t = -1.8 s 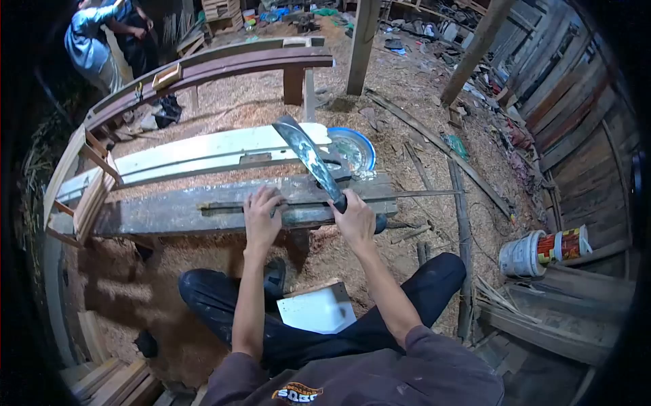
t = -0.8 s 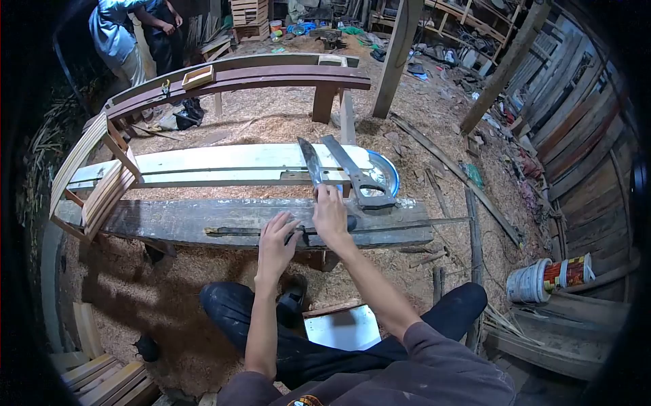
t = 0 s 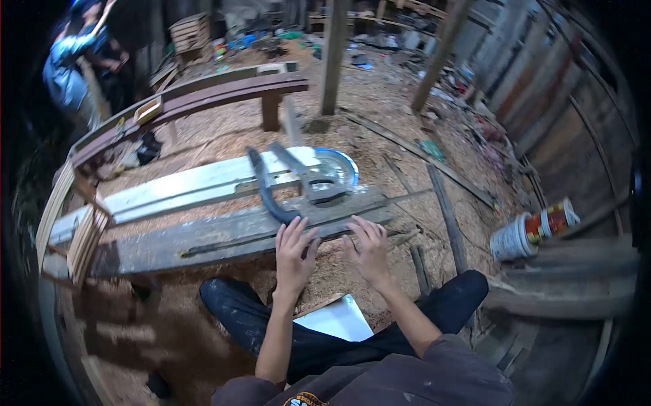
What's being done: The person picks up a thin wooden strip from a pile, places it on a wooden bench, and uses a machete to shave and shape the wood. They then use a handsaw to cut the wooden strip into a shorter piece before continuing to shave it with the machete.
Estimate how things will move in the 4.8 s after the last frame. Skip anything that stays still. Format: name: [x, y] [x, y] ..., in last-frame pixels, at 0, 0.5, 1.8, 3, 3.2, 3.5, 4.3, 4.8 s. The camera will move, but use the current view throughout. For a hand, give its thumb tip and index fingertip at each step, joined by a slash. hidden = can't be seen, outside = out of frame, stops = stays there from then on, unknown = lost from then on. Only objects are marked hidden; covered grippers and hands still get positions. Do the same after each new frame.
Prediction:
thin pale wooden strip: hidden hidden [505, 284] [506, 265] [505, 265] [504, 263] [512, 207] [359, 217]
left hand: [316, 242]/[315, 229] [487, 254]/[492, 246] [509, 269]/[511, 265] [500, 261]/[503, 259] [502, 262]/[501, 260] [503, 259]/[502, 259] [512, 205]/[516, 201] [396, 214]/[397, 205]
right hand: [345, 238]/[349, 224] [507, 246]/[510, 242] [512, 273]/[516, 282] [511, 263]/[510, 264] [510, 263]/[509, 263] [511, 262]/[509, 263] [525, 209]/[528, 202] [410, 213]/[405, 202]

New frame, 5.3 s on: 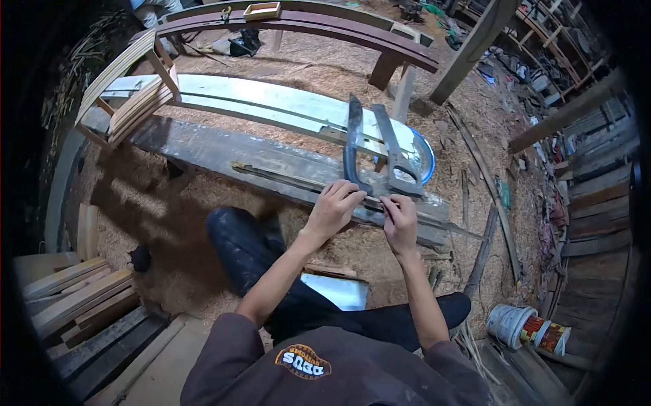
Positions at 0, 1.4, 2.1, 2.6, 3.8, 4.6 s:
machete with black handle: [352, 145] [352, 145] [352, 145] [352, 145] [352, 145] [445, 201]
thin pale wooden strip: [341, 193] [337, 196] [365, 202] [358, 202] [326, 191] [358, 202]
left hand: [357, 202]/[362, 194] [328, 197]/[330, 189] [368, 206]/[372, 198] [375, 209]/[378, 203] [342, 199]/[344, 194] [392, 215]/[397, 201]
right hand: [385, 213]/[382, 201] [378, 212]/[380, 204] [399, 219]/[398, 209] [406, 220]/[409, 213] [360, 190]/[368, 172] [428, 245]/[432, 237]

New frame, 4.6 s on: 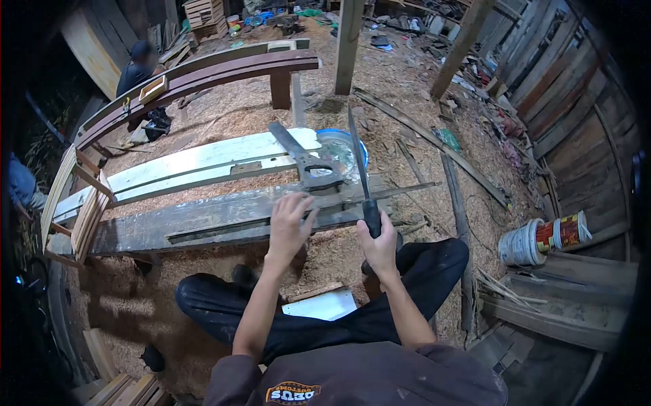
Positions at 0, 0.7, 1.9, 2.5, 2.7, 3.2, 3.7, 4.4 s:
machete with black handle: [362, 173] [355, 204] [355, 203] [364, 197] [322, 169] [267, 166] [268, 173] [268, 173]
thin pale wooden strip: [275, 216] [288, 216] [284, 214] [277, 216] [242, 213] [188, 212] [221, 187] [517, 192]
left hand: [313, 211]/[309, 197] [336, 208]/[334, 204] [330, 208]/[332, 204] [327, 207]/[328, 202] [291, 204]/[293, 196] [233, 204]/[235, 197] [287, 212]/[295, 201] [516, 208]/[528, 204]
right hand: [359, 221]/[364, 212] [364, 240]/[367, 236] [362, 241]/[367, 237] [369, 235]/[375, 226] [337, 211]/[347, 190] [268, 196]/[271, 176] [308, 219]/[312, 200] [533, 223]/[540, 221]

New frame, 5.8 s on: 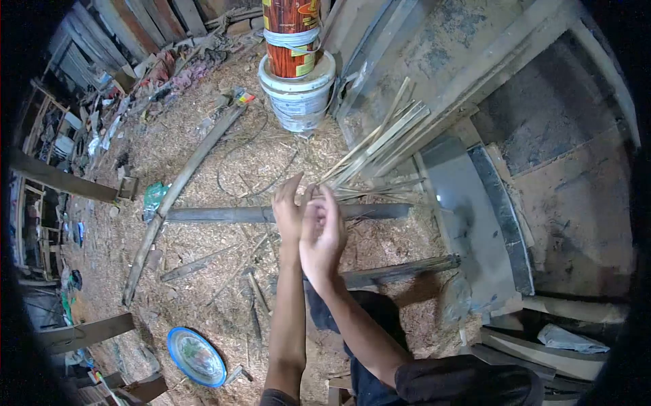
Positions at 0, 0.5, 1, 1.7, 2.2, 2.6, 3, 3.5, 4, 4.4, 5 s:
left hand: [312, 190]/[299, 175] [227, 262]/[216, 249] outside outside outside outside outside outside outside outside outside
right hand: [308, 211]/[324, 185] [258, 237]/[258, 221] outside outside outside outside outside outside outside outside outside

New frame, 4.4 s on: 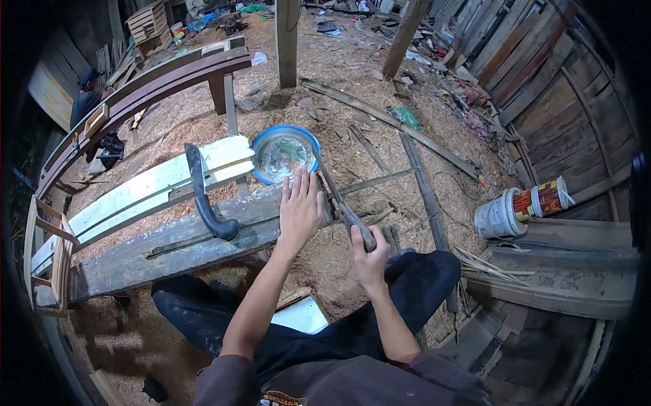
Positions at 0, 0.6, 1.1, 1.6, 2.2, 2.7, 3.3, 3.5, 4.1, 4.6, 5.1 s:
handsaw: [343, 207] [342, 203] [348, 206] [360, 194] [369, 193] [353, 193] [344, 186] [344, 188] [338, 190] [342, 200] [340, 196]
long dark wooden strip: [291, 210] [292, 211] [290, 213] [291, 214] [285, 209] [289, 212] [294, 221] [294, 221] [294, 229] [297, 230] [299, 232]
right hand: [354, 227]/[359, 240] [355, 225]/[357, 238] [361, 234]/[362, 245] [367, 226]/[371, 241] [368, 216]/[368, 229] [359, 222]/[361, 232] [360, 223]/[363, 238] [364, 226]/[363, 236] [356, 226]/[356, 240] [360, 238]/[363, 249] [360, 235]/[362, 244]

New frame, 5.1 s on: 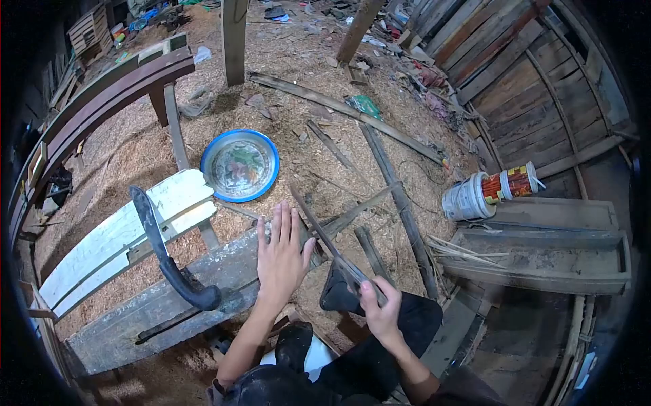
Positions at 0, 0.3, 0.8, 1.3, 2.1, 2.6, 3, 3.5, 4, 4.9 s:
handsaw: [336, 251] [336, 250] [342, 258] [341, 259] [331, 243] [339, 252] [340, 252] [342, 254] [341, 256] [348, 262]
right hand: [361, 284]/[361, 290] [364, 281]/[363, 289] [371, 284]/[368, 292] [373, 290]/[369, 295] [358, 270]/[355, 279] [371, 277]/[365, 286] [369, 280]/[365, 290] [371, 282]/[366, 291] stops

